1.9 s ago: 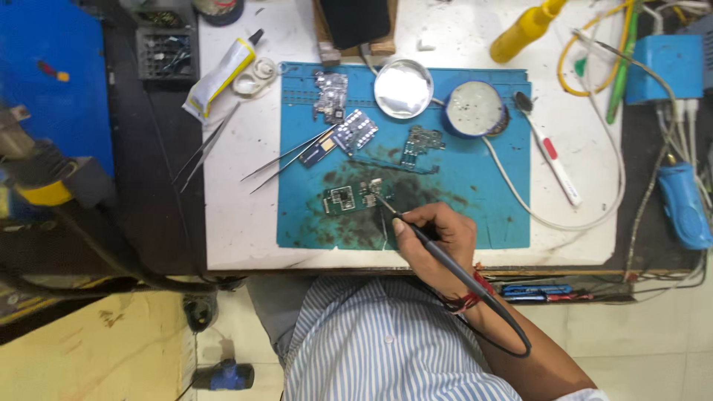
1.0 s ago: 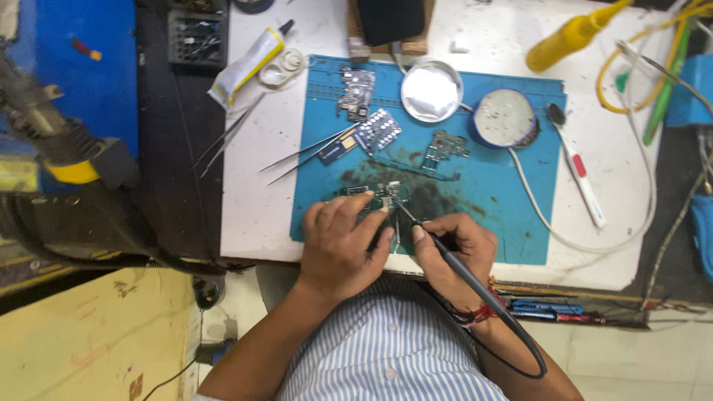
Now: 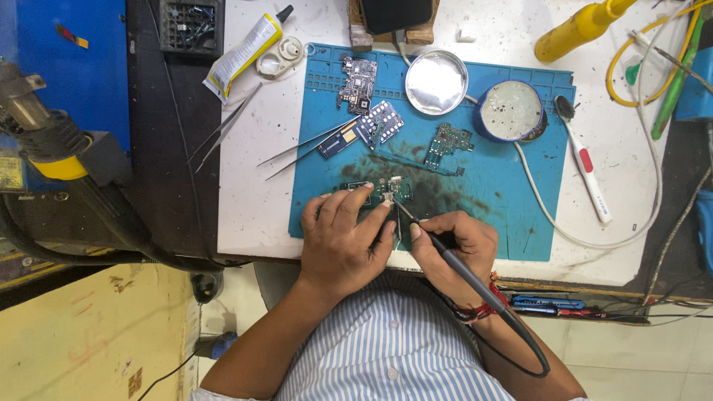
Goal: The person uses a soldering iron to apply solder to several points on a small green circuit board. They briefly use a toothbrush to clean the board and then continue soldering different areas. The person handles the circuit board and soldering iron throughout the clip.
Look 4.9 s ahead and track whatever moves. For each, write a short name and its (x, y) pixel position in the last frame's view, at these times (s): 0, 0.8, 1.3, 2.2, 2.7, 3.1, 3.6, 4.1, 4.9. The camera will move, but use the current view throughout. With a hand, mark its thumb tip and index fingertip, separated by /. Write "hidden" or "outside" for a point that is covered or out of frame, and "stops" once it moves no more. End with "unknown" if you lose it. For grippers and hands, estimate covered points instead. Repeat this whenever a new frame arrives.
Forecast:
right hand: (416, 227)/(425, 225) (416, 226)/(425, 224) (416, 226)/(426, 223) (418, 222)/(426, 220) (419, 220)/(427, 218) (428, 219)/(436, 217) (429, 222)/(437, 218) stops

